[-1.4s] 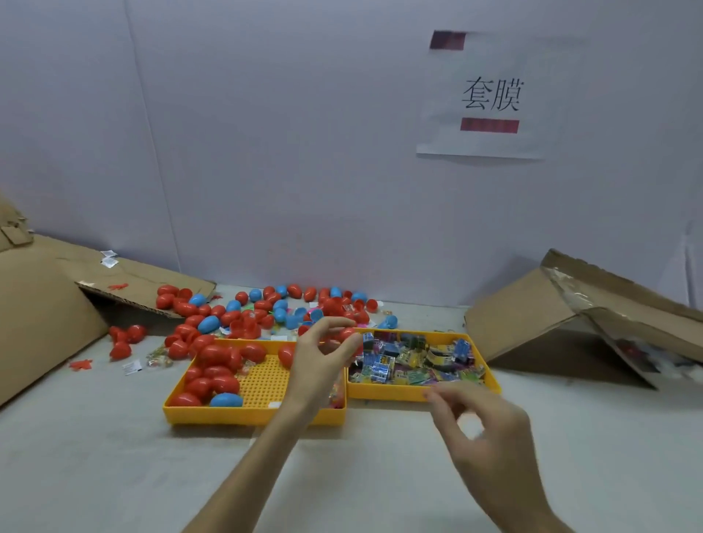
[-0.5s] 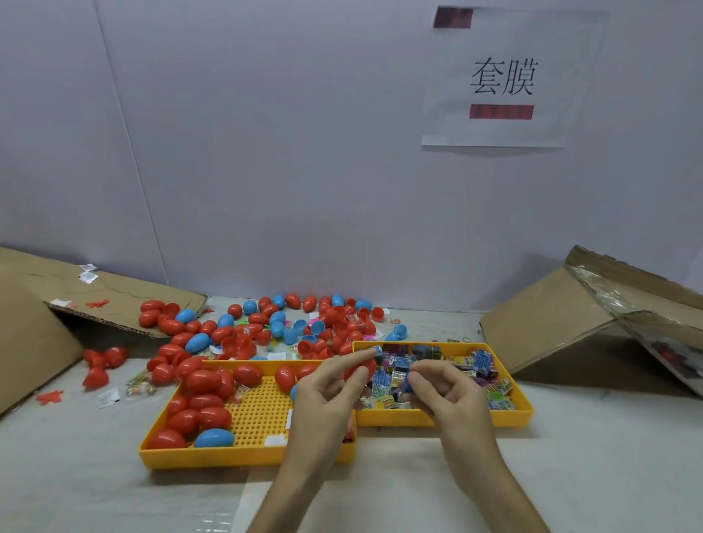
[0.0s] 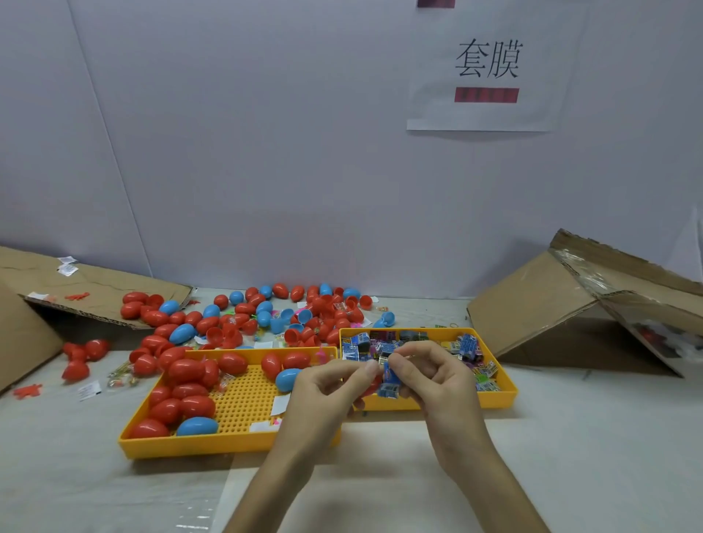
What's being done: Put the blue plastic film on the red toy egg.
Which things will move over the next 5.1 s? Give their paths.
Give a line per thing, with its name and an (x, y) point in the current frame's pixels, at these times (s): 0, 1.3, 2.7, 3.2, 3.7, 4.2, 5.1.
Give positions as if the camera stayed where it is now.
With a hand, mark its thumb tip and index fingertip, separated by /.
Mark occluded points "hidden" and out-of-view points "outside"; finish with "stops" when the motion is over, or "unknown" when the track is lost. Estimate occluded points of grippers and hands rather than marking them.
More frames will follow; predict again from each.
red toy egg: (369, 381) (357, 379) (354, 378) (332, 371) (338, 370) (356, 363) (363, 362)
blue plastic film: (388, 370) (381, 361) (375, 360) (366, 365) (368, 362) (375, 360) (379, 356)
left hand: (374, 361)/(385, 361) (378, 367)/(381, 349) (367, 356)/(374, 355) (355, 357)/(362, 354) (359, 359)/(364, 350) (363, 358)/(364, 343) (359, 356)/(363, 340)
right hand: (392, 360)/(391, 353) (380, 360)/(387, 338) (383, 358)/(377, 358) (376, 359)/(373, 362) (375, 365)/(375, 364) (383, 359)/(380, 355) (385, 356)/(383, 356)

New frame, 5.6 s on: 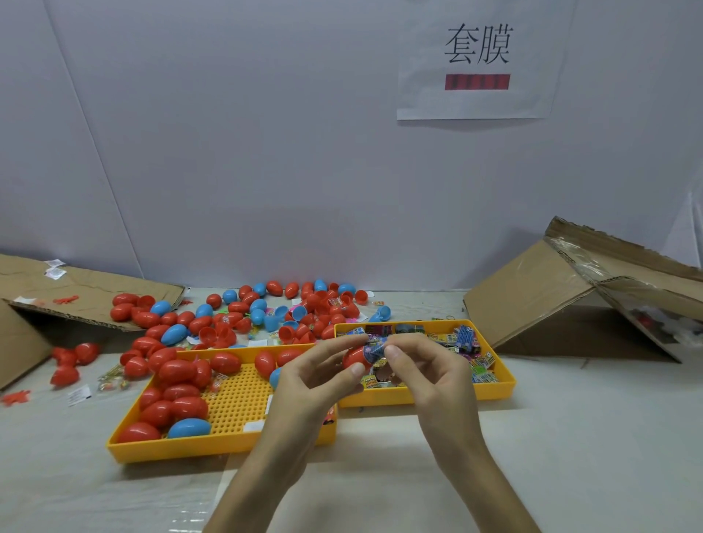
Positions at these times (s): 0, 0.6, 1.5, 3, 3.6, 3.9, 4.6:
blue plastic film: (376, 351) (378, 352) (379, 360) (361, 343) stops
left hand: (373, 361)/(366, 332) (372, 369)/(364, 345) (375, 373)/(366, 345) (358, 357)/(352, 328) (349, 352)/(361, 341) stops
right hand: (388, 346)/(378, 343) (394, 342)/(395, 336) (386, 348)/(384, 348) (366, 365)/(376, 348) (360, 369)/(372, 341) (366, 369)/(372, 340) (368, 368)/(375, 337)

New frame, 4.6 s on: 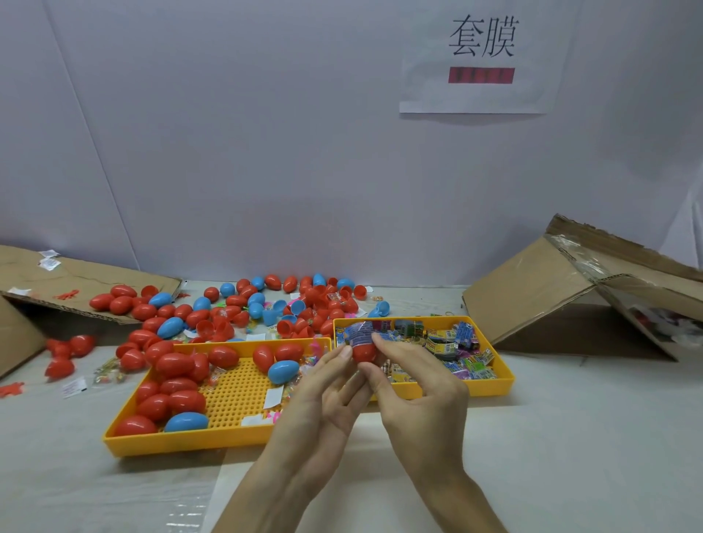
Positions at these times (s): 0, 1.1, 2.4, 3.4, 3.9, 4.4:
blue plastic film: (360, 334) (360, 334) (363, 351) (361, 347) (358, 350) (353, 354)
left hand: (353, 350)/(360, 340) (353, 339)/(378, 341) (374, 359)/(377, 335) (352, 351)/(352, 343) (351, 351)/(359, 353) (341, 352)/(350, 360)
right hand: (368, 363)/(376, 333) (366, 366)/(374, 333) (378, 346)/(372, 335) (366, 360)/(369, 343) (367, 357)/(374, 336) (361, 365)/(363, 346)

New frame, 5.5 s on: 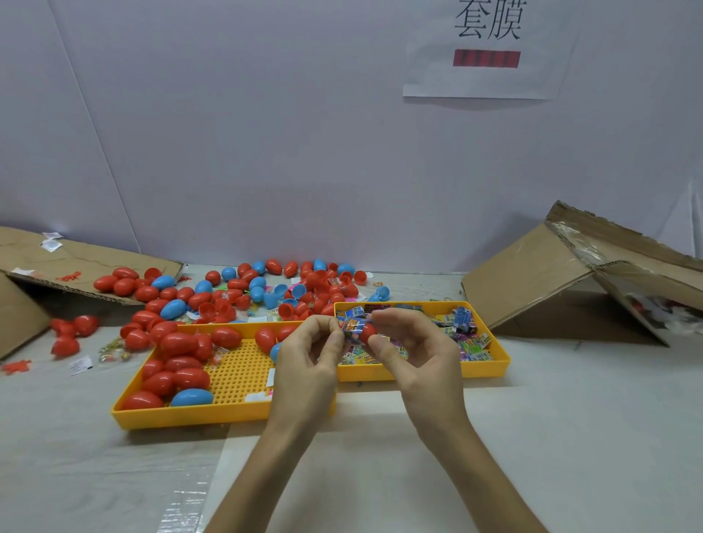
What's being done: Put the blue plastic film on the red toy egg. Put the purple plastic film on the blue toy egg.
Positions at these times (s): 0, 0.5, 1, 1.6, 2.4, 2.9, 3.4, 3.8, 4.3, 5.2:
red toy egg: (362, 332) (367, 327) (372, 331) (384, 326) hidden hidden hidden hidden hidden hidden
blue plastic film: (354, 327) (372, 327) (380, 329) (392, 324) hidden hidden hidden hidden hidden hidden
blue toy egg: (277, 353) (277, 353) (277, 353) (277, 353) (277, 353) (277, 353) (295, 329) (328, 332) (336, 332) (345, 341)
red toy egg: (191, 379) (191, 379) (191, 379) (191, 379) hidden hidden (272, 344) (231, 381) stops
left hand: (340, 330)/(348, 336) (372, 335)/(366, 298) (367, 337)/(371, 307) (351, 333)/(350, 314) (253, 366)/(264, 340) (301, 351)/(286, 331) (294, 340)/(291, 314) (316, 317)/(334, 330) (342, 339)/(345, 307) (359, 344)/(366, 317)
right hand: (370, 334)/(374, 314) (389, 321)/(380, 307) (393, 315)/(374, 307) (402, 315)/(387, 314) (429, 332)/(418, 322) (432, 344)/(417, 339) (437, 354)/(424, 344) (435, 333)/(431, 332) (449, 323)/(446, 322) (455, 328)/(450, 320)

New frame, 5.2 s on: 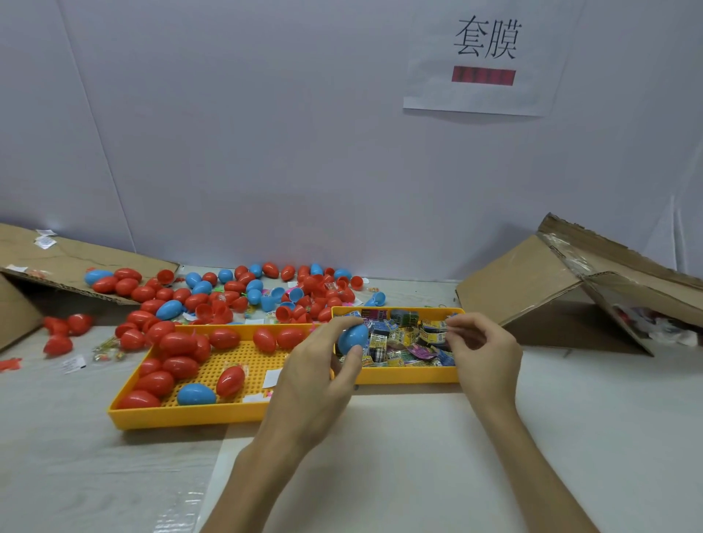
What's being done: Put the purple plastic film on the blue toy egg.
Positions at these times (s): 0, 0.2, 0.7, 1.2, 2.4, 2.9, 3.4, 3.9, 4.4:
blue toy egg: (353, 340) (353, 338) (353, 343) (359, 346) (355, 346) (345, 343) (347, 349) (336, 346) (331, 346)
purple plastic film: (422, 353) (422, 353) (422, 353) (422, 353) (392, 351) (391, 344) (375, 339) (365, 339) (358, 342)
left hand: (359, 347)/(366, 319) (357, 344)/(367, 320) (357, 350)/(365, 326) (365, 353)/(372, 326) (344, 330)/(369, 340) (342, 324)/(368, 328) (375, 346)/(371, 339) (367, 342)/(361, 335) (355, 336)/(358, 331)
right hand: (451, 333)/(446, 325) (448, 323)/(446, 316) (448, 341)/(449, 347) (449, 349)/(442, 353) (391, 337)/(387, 321) (382, 338)/(385, 324) (379, 335)/(379, 326) (371, 341)/(373, 332) (360, 359)/(359, 326)

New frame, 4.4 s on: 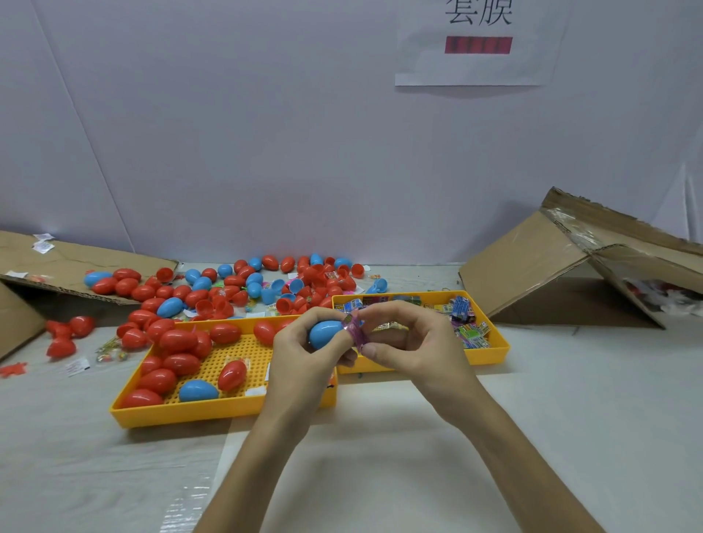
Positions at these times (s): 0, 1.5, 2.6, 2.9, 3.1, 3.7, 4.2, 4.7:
blue toy egg: (327, 335) (326, 339) (344, 349) (348, 339) (347, 336) (346, 328) (347, 331) (342, 329)
left hand: (354, 325)/(356, 320) (356, 329)/(349, 323) (353, 311)/(375, 353) (367, 324)/(362, 328) (348, 309)/(363, 323) (336, 306)/(359, 312) (345, 309)/(362, 320) (350, 318)/(362, 325)
right hand: (360, 347)/(357, 314) (363, 337)/(363, 334) (364, 331)/(365, 332) (369, 327)/(367, 324) (366, 330)/(363, 319) (369, 327)/(371, 311) (364, 331)/(361, 318) (366, 327)/(363, 319)

